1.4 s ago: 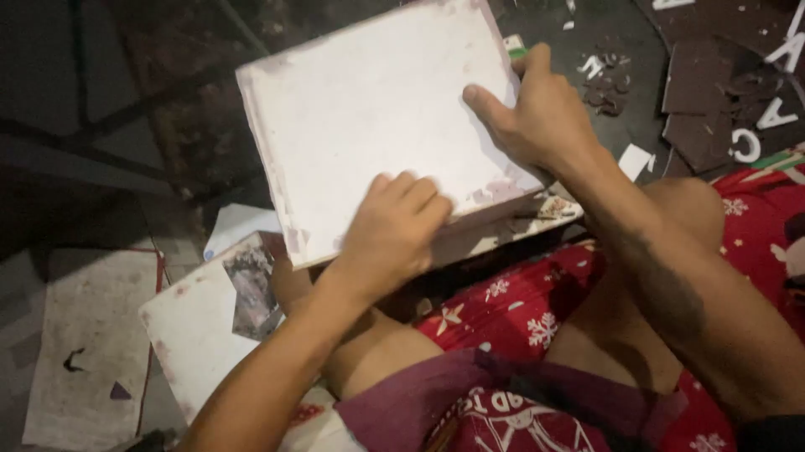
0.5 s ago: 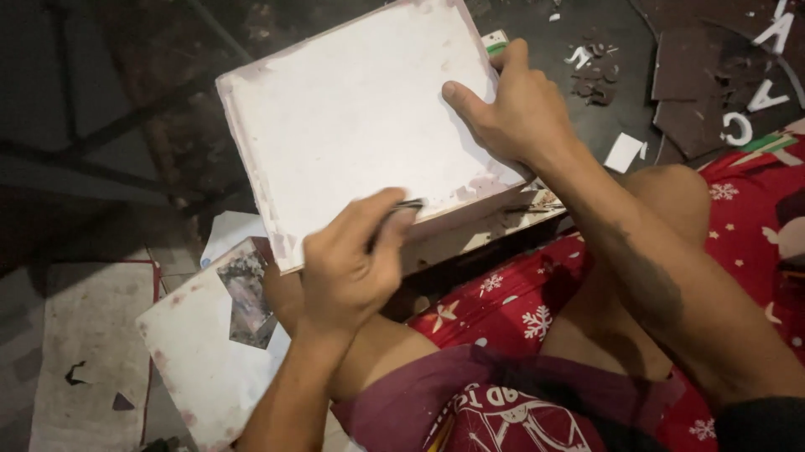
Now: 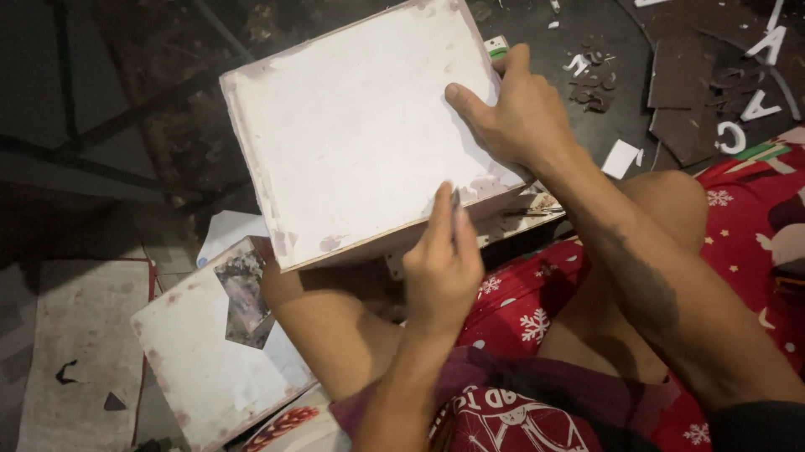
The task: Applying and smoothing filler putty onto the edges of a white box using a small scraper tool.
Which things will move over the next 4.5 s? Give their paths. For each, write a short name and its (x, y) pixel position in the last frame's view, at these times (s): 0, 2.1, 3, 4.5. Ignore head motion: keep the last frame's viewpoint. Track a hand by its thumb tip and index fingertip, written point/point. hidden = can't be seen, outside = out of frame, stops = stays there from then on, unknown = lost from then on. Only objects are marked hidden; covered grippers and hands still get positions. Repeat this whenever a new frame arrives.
small dark folded sandpaper: (454, 207) hidden (357, 230) (375, 242)
left hand: (463, 219)/(445, 186) (508, 273)/(494, 264) (361, 248)/(348, 225) (386, 260)/(360, 228)

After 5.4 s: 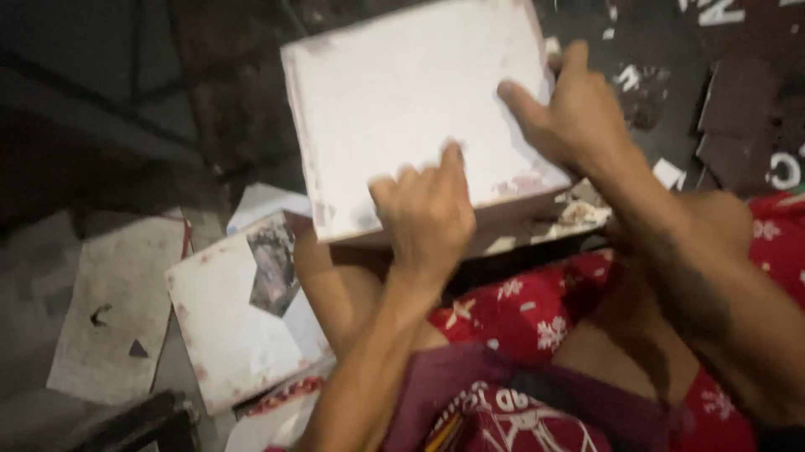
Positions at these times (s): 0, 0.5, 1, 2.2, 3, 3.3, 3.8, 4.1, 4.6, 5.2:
small dark folded sandpaper: (459, 153) (415, 215) (463, 194) (418, 202) (296, 220) (256, 229) (194, 241) (163, 261) (123, 274) (375, 255)
left hand: (459, 165)/(457, 149) (416, 214)/(411, 198) (459, 196)/(456, 180) (430, 200)/(419, 178) (289, 209)/(280, 191) (236, 219)/(232, 203) (182, 236)/(189, 226) (144, 254)/(146, 241) (95, 269)/(104, 250) (371, 245)/(361, 229)
right hand: (504, 88)/(556, 71) (507, 85)/(556, 69) (504, 87)/(554, 71) (504, 86)/(517, 71) (512, 180)/(533, 141) (369, 279)/(389, 206) (472, 263)/(508, 208) (436, 250)/(472, 188) (395, 302)/(399, 307) (427, 294)/(426, 243)

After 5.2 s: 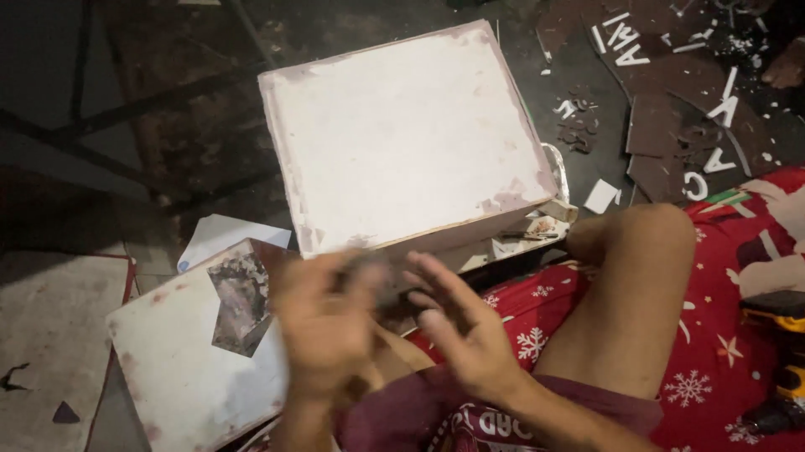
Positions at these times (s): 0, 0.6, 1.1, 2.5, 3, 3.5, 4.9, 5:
small dark folded sandpaper: (372, 279) (449, 275) (447, 285) (480, 276) (427, 242) (416, 226) (489, 202) (491, 204)
left hand: (368, 270)/(356, 253) (447, 291)/(429, 254) (438, 277)/(427, 281) (460, 295)/(457, 295) (427, 267)/(436, 233) (413, 227)/(414, 225) (489, 202)/(490, 203) (487, 204)/(492, 204)
right hand: (426, 315)/(419, 264) (442, 303)/(457, 274) (460, 294)/(464, 277) (494, 295)/(502, 256) (504, 268)/(527, 229) (467, 225)/(557, 152) (474, 218)/(571, 164) (477, 216)/(574, 163)

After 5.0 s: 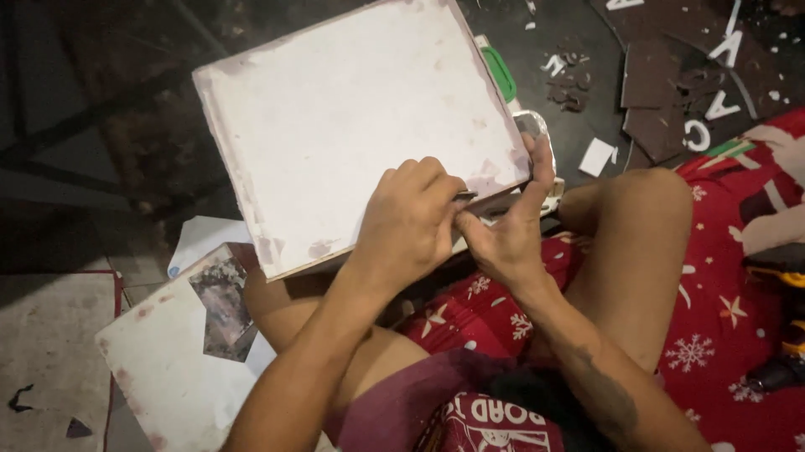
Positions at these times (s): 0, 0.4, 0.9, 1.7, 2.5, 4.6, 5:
small dark folded sandpaper: (462, 196) (352, 249) hidden (184, 381) hidden hidden hidden
flat putty-stained scraper: (223, 310) (223, 310) (223, 310) (223, 310) (226, 313) (205, 308) (286, 299)
left hand: (456, 197)/(463, 195) (341, 253)/(366, 237) (88, 368)/(75, 369) (226, 370)/(226, 356) (242, 322)/(187, 330) (218, 329)/(173, 326) unknown
right hand: (453, 205)/(551, 140) (441, 217)/(549, 142) (324, 306)/(309, 282) (401, 332)/(391, 325) (500, 304)/(517, 332) (534, 267)/(525, 287) (550, 221)/(561, 204)

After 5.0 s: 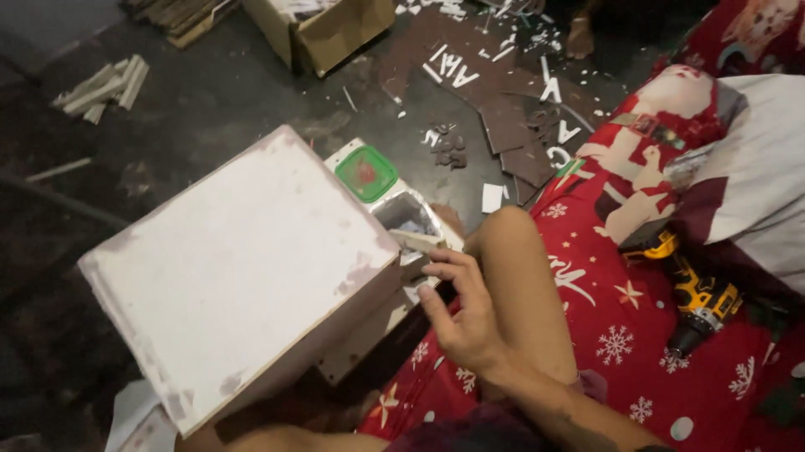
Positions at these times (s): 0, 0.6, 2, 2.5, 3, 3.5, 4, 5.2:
flat putty-stained scraper: (235, 437) (401, 347) (448, 364) (534, 229) (495, 266) (486, 289) (509, 308) (504, 305)
open plastic putty tub: (409, 226) (409, 226) (409, 226) (409, 226) (423, 236) (429, 254) (439, 282) (435, 281)
pale mixing stick: (415, 240) (415, 240) (415, 240) (415, 240) (411, 249) (417, 273) (425, 302) (420, 290)
right hand: (425, 286)/(427, 270) (415, 368)/(413, 341) (480, 357)/(465, 353) (555, 237)/(560, 215) (447, 222)/(457, 224) (461, 235)/(458, 220) (471, 257)/(461, 241) (465, 254)/(454, 238)

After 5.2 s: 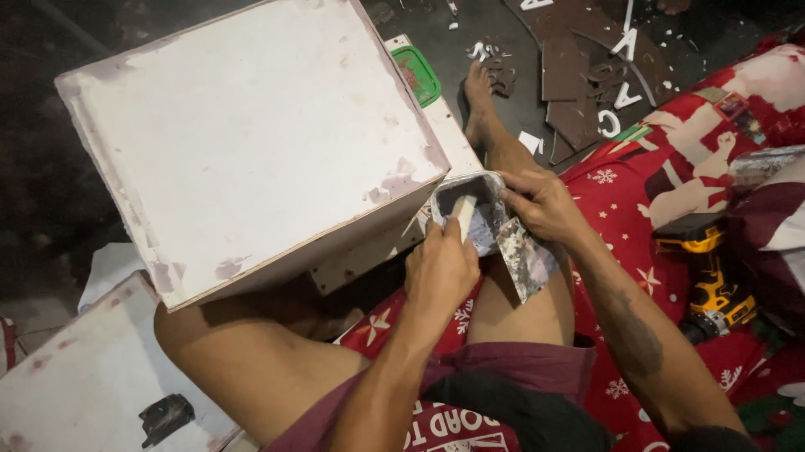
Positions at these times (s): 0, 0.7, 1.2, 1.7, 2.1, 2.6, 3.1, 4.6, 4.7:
pale mixing stick: (462, 217) (466, 226) (469, 223) (457, 228) (455, 221) (457, 225) (463, 230) (452, 237) (453, 236)
left hand: (470, 244)/(456, 228) (473, 255)/(461, 236) (466, 251)/(470, 238) (463, 241)/(453, 246) (450, 248)/(450, 230) (445, 243)/(449, 228) (465, 266)/(473, 252) (455, 258)/(456, 240) (456, 253)/(456, 237)
right hand: (502, 195)/(495, 174) (502, 198)/(493, 179) (501, 198)/(494, 180) (499, 202)/(491, 183) (503, 197)/(498, 173) (493, 200)/(482, 182) (491, 197)/(482, 181) (486, 194)/(476, 187) (486, 196)/(476, 189)

